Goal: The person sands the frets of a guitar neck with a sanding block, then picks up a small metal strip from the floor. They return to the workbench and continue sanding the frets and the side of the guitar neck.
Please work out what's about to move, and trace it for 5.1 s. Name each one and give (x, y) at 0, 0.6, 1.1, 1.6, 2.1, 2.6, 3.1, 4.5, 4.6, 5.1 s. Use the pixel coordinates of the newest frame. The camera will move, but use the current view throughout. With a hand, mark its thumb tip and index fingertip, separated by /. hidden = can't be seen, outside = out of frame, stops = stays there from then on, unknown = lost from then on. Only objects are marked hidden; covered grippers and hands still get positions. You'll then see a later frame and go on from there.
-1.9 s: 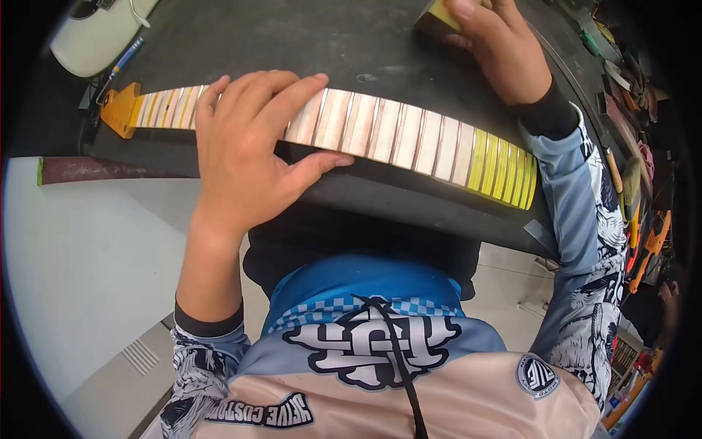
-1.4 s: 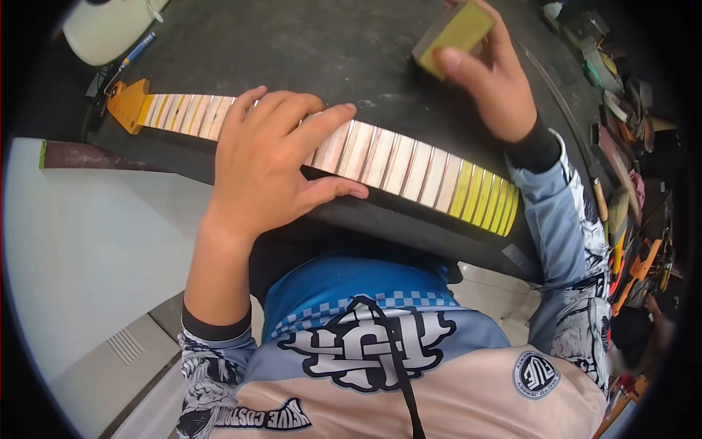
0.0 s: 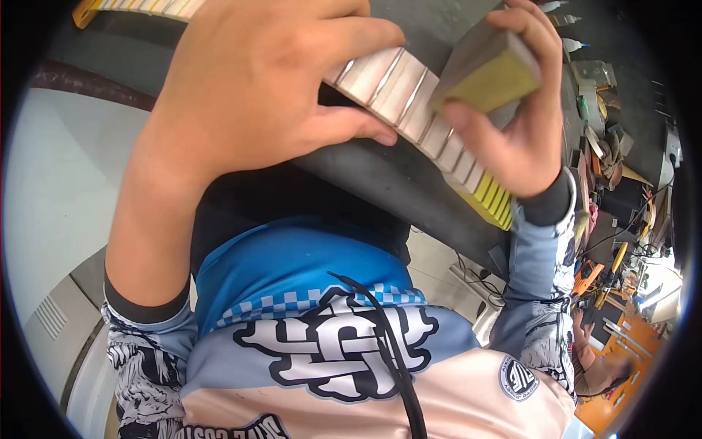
gray and yellow sanding block: (486, 70) (470, 110) (487, 83) (535, 53) (505, 103) (583, 66) (548, 53) (481, 155) (487, 161) (501, 139)
guitar neck with taped frets: (362, 75) (356, 71) (361, 76) (382, 76) (394, 75) (404, 78) (416, 105) (375, 100) (379, 100) (382, 99)
left hand: (395, 131)/(397, 43) (385, 127)/(391, 41) (379, 120)/(395, 42) (373, 129)/(417, 45) (383, 104)/(398, 33) (392, 130)/(422, 37) (402, 145)/(414, 41) (373, 156)/(406, 61) (374, 152)/(410, 56) (373, 135)/(419, 57)
right hand: (449, 102)/(484, 19) (403, 180)/(449, 69) (433, 143)/(456, 97) (574, 69)/(551, 14) (471, 133)/(513, 41) (578, 69)/(595, 33) (512, 79)/(555, 40) (447, 200)/(470, 121) (452, 199)/(480, 110) (449, 184)/(480, 88)

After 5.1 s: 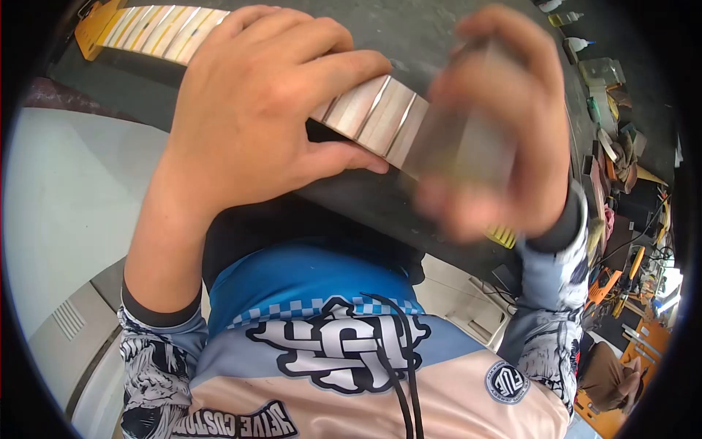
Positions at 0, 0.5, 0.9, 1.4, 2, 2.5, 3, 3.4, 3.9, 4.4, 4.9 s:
gray and yellow sanding block: (463, 132) (445, 189) (453, 156) (444, 189) (507, 92) (479, 111) (498, 54) (542, 78) (492, 83) (506, 108) (501, 95)
guitar neck with taped frets: (349, 108) (352, 106) (351, 106) (354, 105) (358, 103) (360, 103) (359, 105) (373, 107) (394, 126) (422, 140) (411, 128)
left hand: (348, 142)/(378, 62) (355, 147)/(367, 60) (345, 132)/(367, 62) (352, 136)/(374, 63) (356, 151)/(378, 63) (346, 135)/(369, 65) (355, 150)/(382, 69) (369, 147)/(390, 70) (396, 167)/(411, 81) (410, 165)/(400, 94) (403, 150)/(390, 83)
right hand: (420, 183)/(425, 83) (401, 246)/(408, 162) (419, 213)/(420, 166) (419, 198)/(431, 117) (445, 96)/(486, 15) (428, 146)/(436, 87) (482, 68)/(503, 18) (499, 117)/(559, 23) (466, 153)/(499, 31) (470, 174)/(526, 43) (461, 166)/(519, 32)

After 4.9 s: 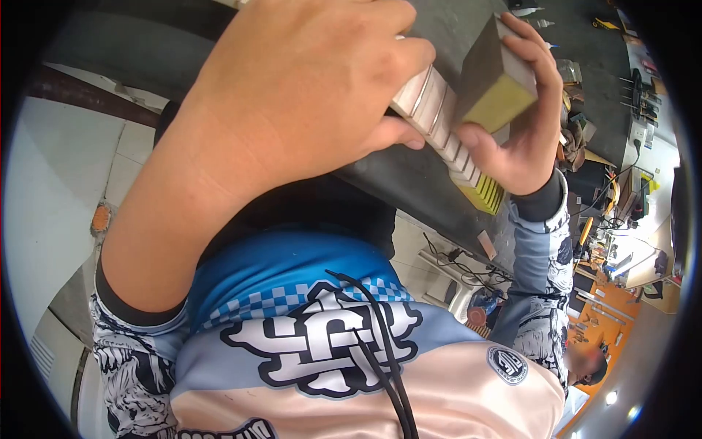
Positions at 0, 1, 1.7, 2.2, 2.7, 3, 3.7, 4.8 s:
gray and yellow sanding block: (494, 77) (517, 126) (539, 132) (534, 147) (542, 199) (542, 161) (540, 155) (541, 111)
guitar neck with taped frets: (417, 97) (282, 5) (300, 15) (288, 19) (299, 23) (295, 23) (298, 20) outside
left hand: (406, 116)/(403, 56) (436, 132)/(429, 71) (454, 149)/(455, 84) (450, 153)/(456, 85) (448, 155)/(460, 81) (447, 153)/(462, 81) (444, 158)/(469, 82) (428, 154)/(471, 78)
right hand: (455, 132)/(513, 33) (468, 215)/(546, 104) (499, 231)/(578, 112) (497, 223)/(570, 107) (543, 243)/(573, 119) (514, 241)/(579, 123) (507, 239)/(574, 111) (503, 187)/(561, 78)

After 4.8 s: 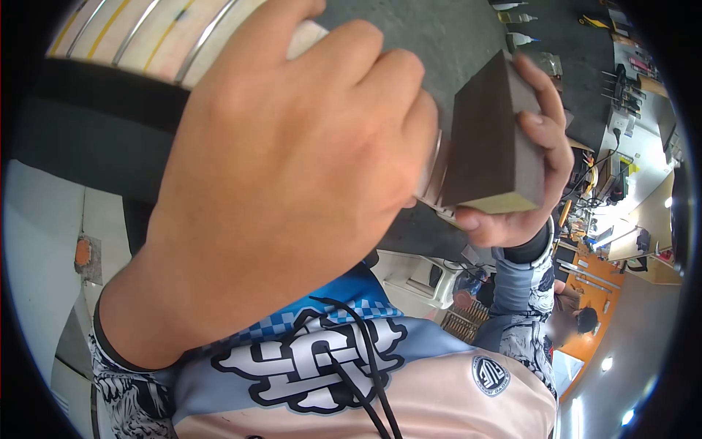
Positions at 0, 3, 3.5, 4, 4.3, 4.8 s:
gray and yellow sanding block: (494, 137) hidden hidden hidden (406, 251) (461, 180)
guitar neck with taped frets: (197, 42) hidden hidden hidden (252, 80) (359, 193)

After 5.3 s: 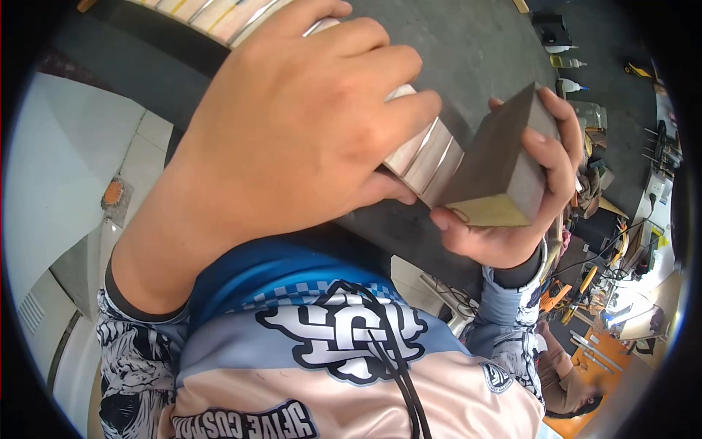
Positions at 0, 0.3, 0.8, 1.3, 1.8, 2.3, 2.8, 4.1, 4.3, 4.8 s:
gray and yellow sanding block: (499, 162) (566, 151) (489, 172) (529, 208) (580, 210) (551, 224) stops
guitar neck with taped frets: (411, 151) (416, 155) (434, 167) (304, 37) (487, 179) (518, 188) (501, 127) hidden hidden hidden
left hand: (383, 178)/(448, 110) (378, 175)/(435, 105) (387, 168)/(437, 95) (411, 168)/(460, 91) (444, 187)/(498, 129) (507, 199)/(546, 165) (488, 174)/(520, 108) unknown
right hand: (422, 218)/(509, 142) (509, 222)/(611, 125) (422, 229)/(524, 166) (531, 230)/(581, 149) (599, 222)/(614, 160) (556, 293)/(577, 292) (356, 278)/(355, 278) (348, 264)/(339, 267) stops

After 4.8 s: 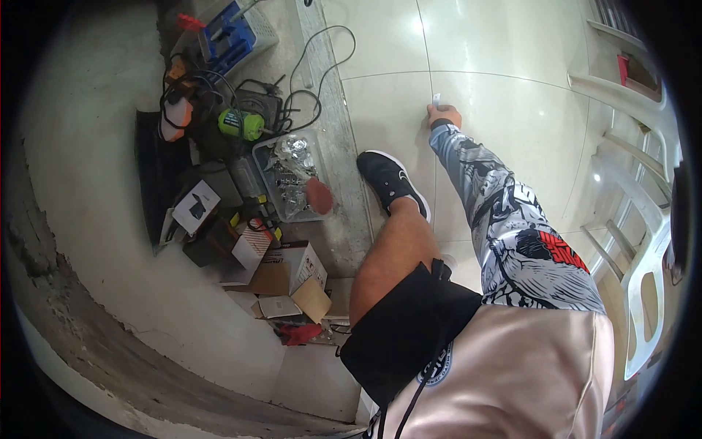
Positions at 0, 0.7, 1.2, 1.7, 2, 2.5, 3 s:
gray and yellow sanding block: outside outside outside outside outside (238, 433) outside
small metal strip: (435, 104) (418, 98) outside outside hidden hidden hidden
right hand: (428, 106)/(438, 111) (419, 103)/(434, 85) outside outside outside outside outside

